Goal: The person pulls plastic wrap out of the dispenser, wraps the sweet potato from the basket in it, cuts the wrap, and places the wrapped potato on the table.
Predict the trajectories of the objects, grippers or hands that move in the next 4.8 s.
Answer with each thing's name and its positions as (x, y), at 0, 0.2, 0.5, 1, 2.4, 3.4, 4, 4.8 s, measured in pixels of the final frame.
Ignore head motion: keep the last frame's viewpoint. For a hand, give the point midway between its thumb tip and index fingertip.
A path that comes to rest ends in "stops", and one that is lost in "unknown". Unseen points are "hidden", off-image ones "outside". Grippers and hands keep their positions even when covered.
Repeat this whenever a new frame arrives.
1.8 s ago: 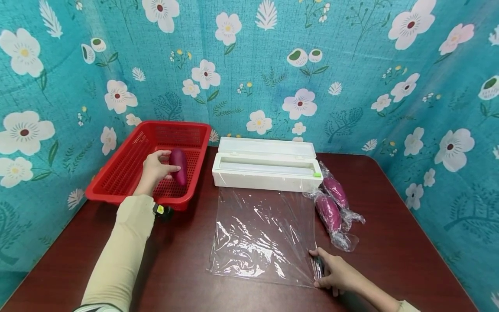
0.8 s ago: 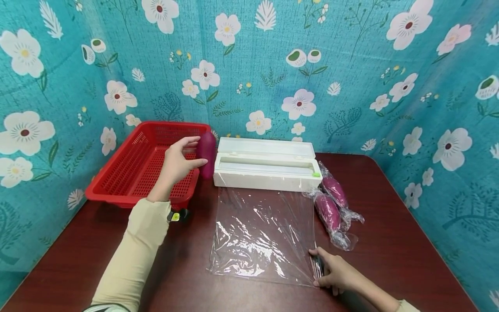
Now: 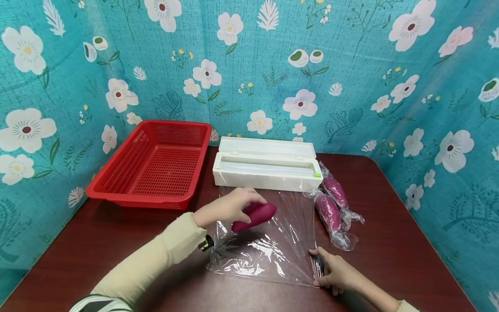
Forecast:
purple sweet potato: (254, 217) (260, 231) (265, 240) (265, 242) (267, 254) (269, 236) (264, 232) (264, 226)
clear plastic wrap sheet: (265, 237) (266, 242) (266, 236) (266, 235) (268, 231) (269, 220) (267, 219) (266, 217)
left hand: (263, 213) (269, 230) (274, 238) (273, 238) (221, 267) (229, 242) (227, 229) (234, 219)
right hand: (314, 268) (314, 268) (314, 269) (313, 268) (323, 271) (323, 251) (322, 238) (309, 229)

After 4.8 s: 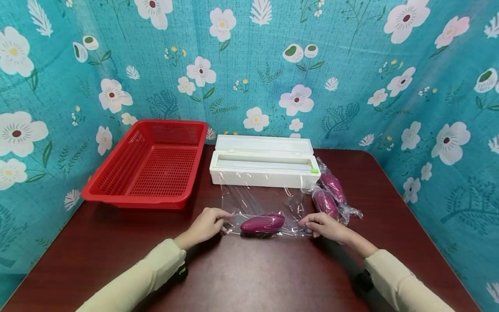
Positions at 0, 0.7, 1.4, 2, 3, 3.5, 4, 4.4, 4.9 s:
purple sweet potato: (262, 224) (261, 221) (260, 216) (260, 210) (261, 207) (259, 205) (260, 197) (261, 192) (260, 189)
clear plastic wrap sheet: (264, 215) (263, 212) (261, 208) (261, 205) (262, 202) (262, 201) (261, 194) (262, 190) (261, 187)
left hand: (232, 218) (244, 229) (242, 223) (240, 216) (249, 205) (245, 204) (248, 193) (254, 195) (251, 190)
right hand: (307, 226) (295, 227) (292, 224) (294, 215) (289, 204) (280, 205) (281, 199) (282, 196) (282, 190)

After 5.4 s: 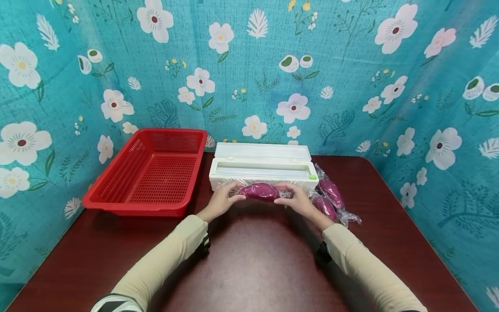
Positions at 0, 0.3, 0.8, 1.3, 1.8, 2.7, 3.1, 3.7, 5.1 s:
clear plastic wrap sheet: (260, 191) (259, 190) (259, 191) (259, 193) (258, 196) (262, 196) (266, 196) (279, 198) (243, 199)
left hand: (249, 193) (249, 194) (249, 193) (248, 196) (249, 200) (249, 200) (258, 196) (285, 188) (314, 175)
right hand: (279, 194) (278, 193) (276, 192) (275, 196) (276, 200) (307, 179) (307, 184) stops

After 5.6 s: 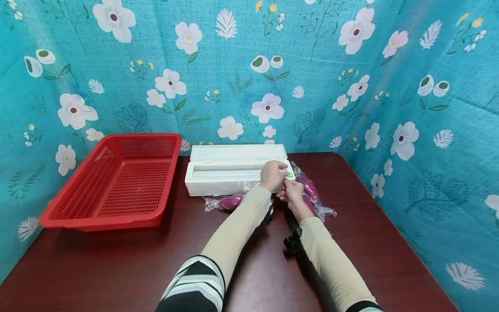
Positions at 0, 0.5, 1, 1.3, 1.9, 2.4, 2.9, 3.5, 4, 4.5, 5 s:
clear plastic wrap sheet: (228, 201) (228, 201) (233, 200) (231, 201) (230, 201) (228, 201) (226, 201) (217, 202) (216, 202) (216, 201) (260, 198)
green slide cutter tab: (290, 174) (291, 175) (290, 175) (290, 175) (289, 176) (286, 175) (285, 174) (274, 175) stops
left hand: (293, 170) (292, 174) (297, 174) (294, 174) (292, 173) (290, 172) (288, 173) (278, 173) stops

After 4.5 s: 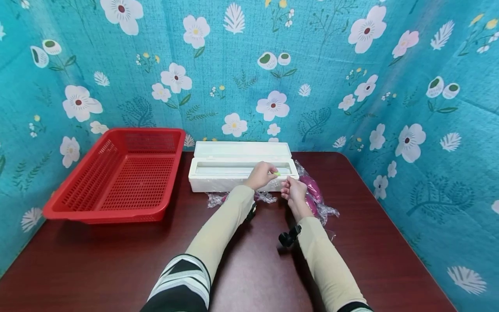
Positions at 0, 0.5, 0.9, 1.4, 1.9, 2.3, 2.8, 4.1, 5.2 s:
clear plastic wrap sheet: (219, 198) (264, 196) (263, 196) (252, 195) (248, 196) (247, 196) (242, 195) stops
green slide cutter tab: (277, 174) (274, 174) (273, 174) (262, 174) (253, 174) (250, 174) (249, 174) (248, 174) (238, 174)
left hand: (282, 174) (280, 175) (278, 175) (266, 175) (257, 175) (254, 175) (254, 174) (252, 175) (242, 173)

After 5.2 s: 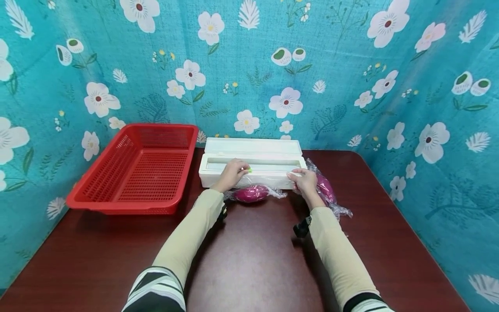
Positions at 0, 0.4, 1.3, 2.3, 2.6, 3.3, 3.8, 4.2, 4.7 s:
green slide cutter tab: (249, 171) (229, 169) hidden hidden hidden (204, 170) stops
left hand: (253, 170) (235, 170) unknown
right hand: (295, 173) (295, 173) (295, 172) (295, 169) (291, 173) (296, 180) (286, 195) (281, 195) (280, 195)

